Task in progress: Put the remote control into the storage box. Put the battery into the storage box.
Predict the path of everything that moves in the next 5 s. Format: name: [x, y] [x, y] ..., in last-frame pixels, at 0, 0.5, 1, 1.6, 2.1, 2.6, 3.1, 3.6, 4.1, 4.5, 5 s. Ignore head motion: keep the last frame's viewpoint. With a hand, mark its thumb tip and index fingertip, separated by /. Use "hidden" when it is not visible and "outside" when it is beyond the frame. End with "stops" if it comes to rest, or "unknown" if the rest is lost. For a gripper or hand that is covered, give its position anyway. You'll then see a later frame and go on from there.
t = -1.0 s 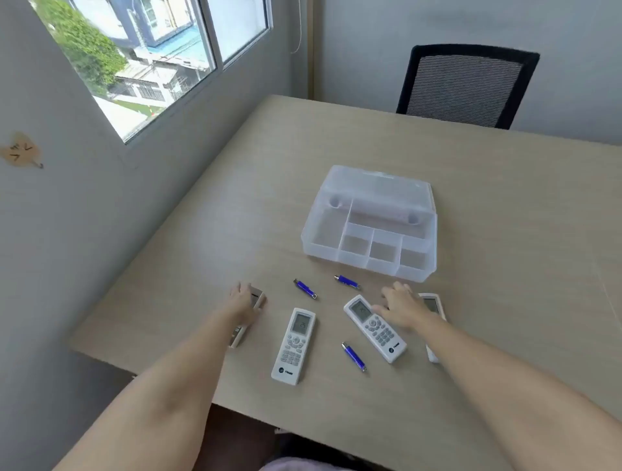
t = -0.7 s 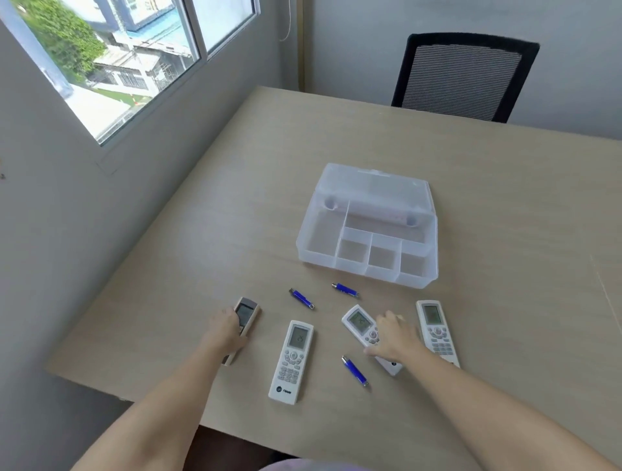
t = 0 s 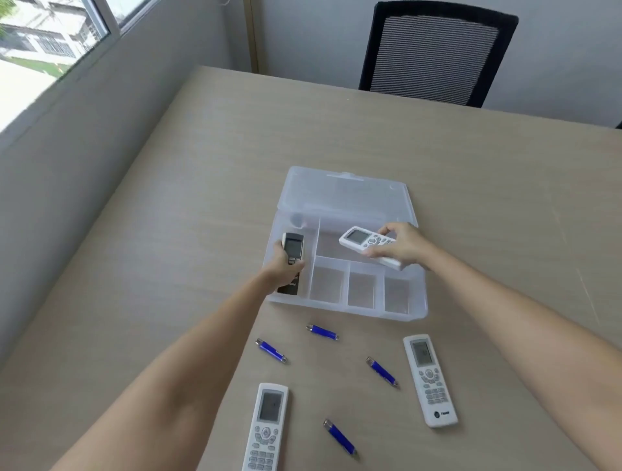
dark-faced remote control: [291, 263] [300, 272] stops
white remote control: [372, 247] [345, 253] [351, 256] [351, 256] [351, 256] hidden hidden hidden hidden hidden hidden
white remote control: [266, 430] [266, 430] [266, 430] [263, 427] [308, 274] [301, 213] [360, 241] [354, 252] stops
white remote control: [430, 380] [430, 380] [430, 380] [430, 382] [441, 267] [354, 251] [357, 257] hidden hidden hidden hidden
blue battery: [272, 351] [272, 351] [272, 351] [272, 351] [272, 351] [272, 351] [272, 351] [272, 351] [272, 351] [271, 355] [326, 344]
blue battery: [383, 372] [383, 372] [383, 372] [383, 372] [383, 372] [383, 372] [383, 372] [383, 372] [383, 372] [382, 370] [345, 434]
left hand: [302, 262]/[290, 249] [288, 269]/[285, 261] [284, 298]/[285, 283] [290, 422]/[267, 390] [301, 250]/[284, 256] [277, 209]/[275, 212] [343, 232]/[339, 225] [318, 244]/[314, 228] [315, 250]/[318, 230] [259, 358]/[270, 349] [308, 339]/[321, 333]
right hand: [362, 254]/[375, 243] [348, 257]/[339, 245] [411, 260]/[404, 253] [417, 395]/[439, 378] [434, 276]/[439, 254] [360, 253]/[356, 244] [405, 237]/[394, 234] [381, 249]/[367, 244] [386, 249]/[384, 227] [382, 374]/[387, 364] [348, 448]/[353, 439]

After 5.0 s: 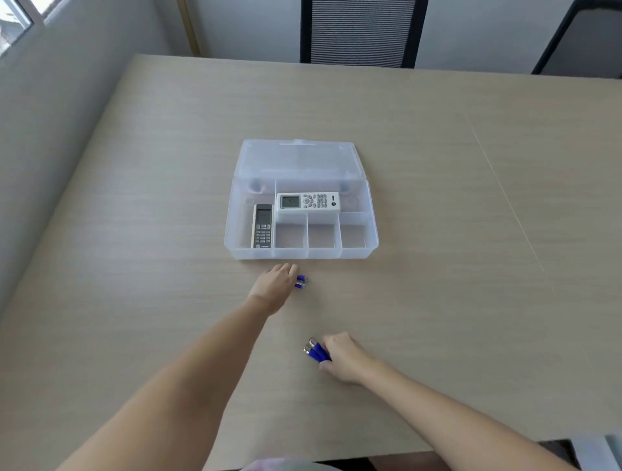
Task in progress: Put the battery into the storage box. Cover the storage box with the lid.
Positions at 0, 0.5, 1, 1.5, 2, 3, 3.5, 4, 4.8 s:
blue battery: [296, 286] [288, 283] [298, 248] [343, 216] [348, 244] [352, 246] [340, 235] [340, 235] hidden
blue battery: [299, 278] [288, 279] [303, 249] [349, 219] [352, 245] [355, 246] [351, 238] [351, 238] hidden
blue battery: [320, 350] [355, 264] [357, 233] [364, 235] [364, 235] [364, 235] [364, 235] [364, 235] hidden
blue battery: [315, 354] [349, 265] [355, 236] [358, 238] [358, 238] [358, 238] [358, 238] [358, 238] hidden
left hand: [279, 284]/[290, 277] [268, 290]/[276, 282] [302, 257]/[306, 259] [349, 228]/[348, 227] [346, 223]/[356, 236] [340, 229]/[347, 236] [270, 202]/[246, 186] [284, 250]/[232, 201] [275, 227]/[220, 225]
right hand: [326, 363]/[329, 356] [351, 278]/[352, 288] [359, 244]/[367, 239] [374, 229]/[374, 230] [372, 230]/[367, 230] [371, 231]/[368, 230] [370, 224]/[368, 218] [353, 179]/[356, 170] [336, 233]/[376, 215]

